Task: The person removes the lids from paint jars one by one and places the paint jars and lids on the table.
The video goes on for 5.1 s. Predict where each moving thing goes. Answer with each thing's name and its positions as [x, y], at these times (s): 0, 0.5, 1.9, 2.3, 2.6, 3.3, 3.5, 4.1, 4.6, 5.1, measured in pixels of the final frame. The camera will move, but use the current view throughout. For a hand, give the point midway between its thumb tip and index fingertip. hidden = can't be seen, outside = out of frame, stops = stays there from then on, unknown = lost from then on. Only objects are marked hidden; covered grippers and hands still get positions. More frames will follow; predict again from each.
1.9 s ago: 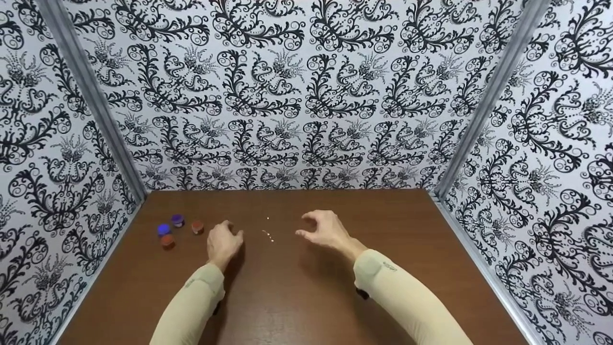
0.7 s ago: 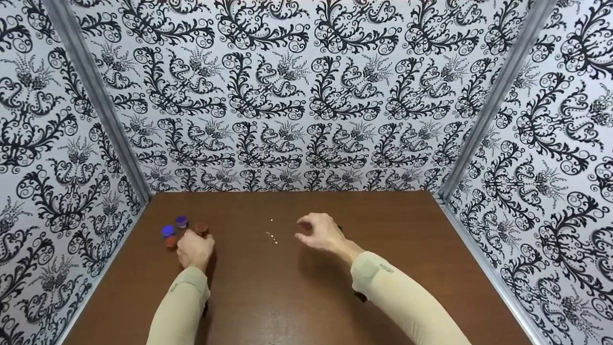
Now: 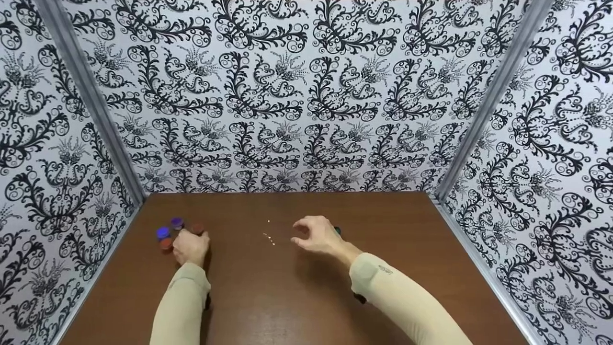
small red paint jar: [198, 231] hidden [198, 231] [203, 233] [206, 230] [226, 222] [233, 222] [246, 219] [256, 222] [264, 231]
red paint jar lid: [197, 227] hidden [199, 228] [204, 229] [207, 226] [228, 219] [235, 218] [249, 214] [259, 217] [271, 225]
left hand: [200, 238] [200, 235] [204, 236] [207, 236] [212, 232] [233, 224] [240, 224] [255, 220] [264, 225] [274, 233]
right hand: [295, 238] [284, 237] [279, 242] [279, 241] [279, 241] [283, 234] [284, 233] [282, 229] [277, 228] [275, 228]

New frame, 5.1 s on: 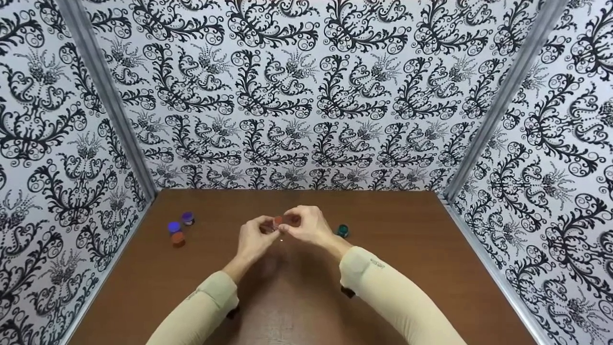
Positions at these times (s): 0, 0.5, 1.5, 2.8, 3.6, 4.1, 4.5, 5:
small red paint jar: [273, 226] [276, 231] [281, 233] stops
red paint jar lid: [280, 220] [285, 225] [290, 226] stops
left hand: [282, 229] [287, 234] [295, 235] stops

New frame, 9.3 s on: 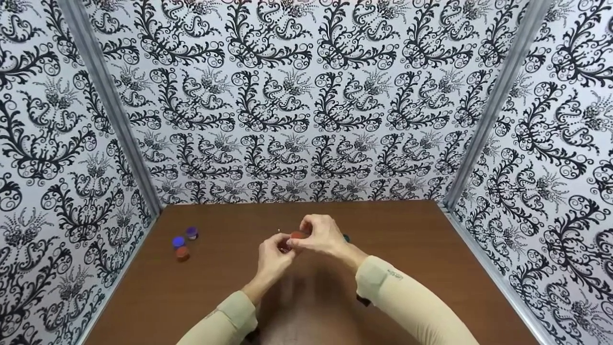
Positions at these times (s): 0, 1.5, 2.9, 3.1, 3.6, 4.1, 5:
small red paint jar: [286, 244] [288, 242] [291, 242] [291, 243] [292, 240] [299, 236] [306, 235]
red paint jar lid: [298, 236] [299, 234] [301, 236] [301, 235] [305, 229] [313, 227] [326, 237]
left hand: [300, 247] [302, 244] [304, 244] [305, 245] [305, 242] [308, 239] [314, 238]
right hand: [297, 240] [298, 239] [300, 240] [301, 238] [304, 234] [311, 233] [325, 242]

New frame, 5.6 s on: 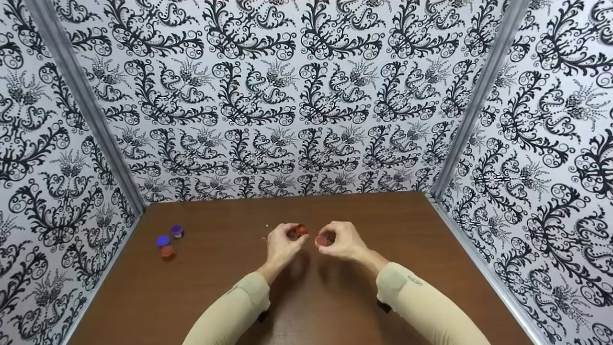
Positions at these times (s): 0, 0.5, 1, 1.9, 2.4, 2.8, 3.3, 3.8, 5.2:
small red paint jar: [300, 231] [302, 231] [306, 234] [307, 236] stops
red paint jar lid: [322, 241] [327, 247] [330, 252] [327, 258] [329, 257] [329, 258] [329, 256] hidden [327, 261]
left hand: [307, 234] [308, 235] [314, 238] [313, 241] [314, 241] [312, 242] [308, 242] [303, 237] [252, 234]
right hand: [321, 245] [326, 252] [328, 259] [326, 265] [326, 265] [328, 266] [327, 262] [324, 250] [310, 234]

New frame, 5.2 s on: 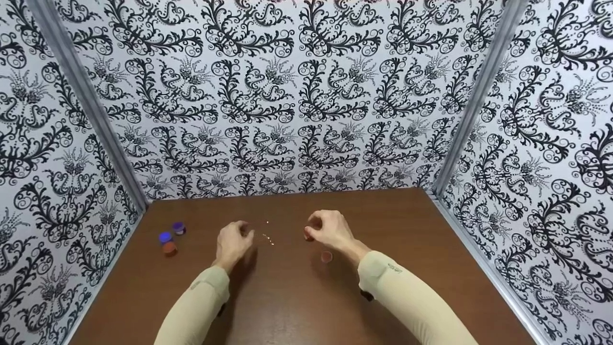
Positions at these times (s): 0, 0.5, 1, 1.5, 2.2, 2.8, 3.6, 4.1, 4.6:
small paint jar with red lid: [170, 248] [170, 248] [170, 248] hidden hidden [169, 247] [171, 245] [173, 245] [186, 237]
left hand: [252, 231] [233, 233] [209, 235] [187, 236] [169, 249] [172, 256] [175, 252] [176, 251] [190, 242]
right hand: [309, 230] [302, 225] [296, 227] [289, 227] [282, 230] [282, 232] [276, 240] [271, 241] [267, 235]

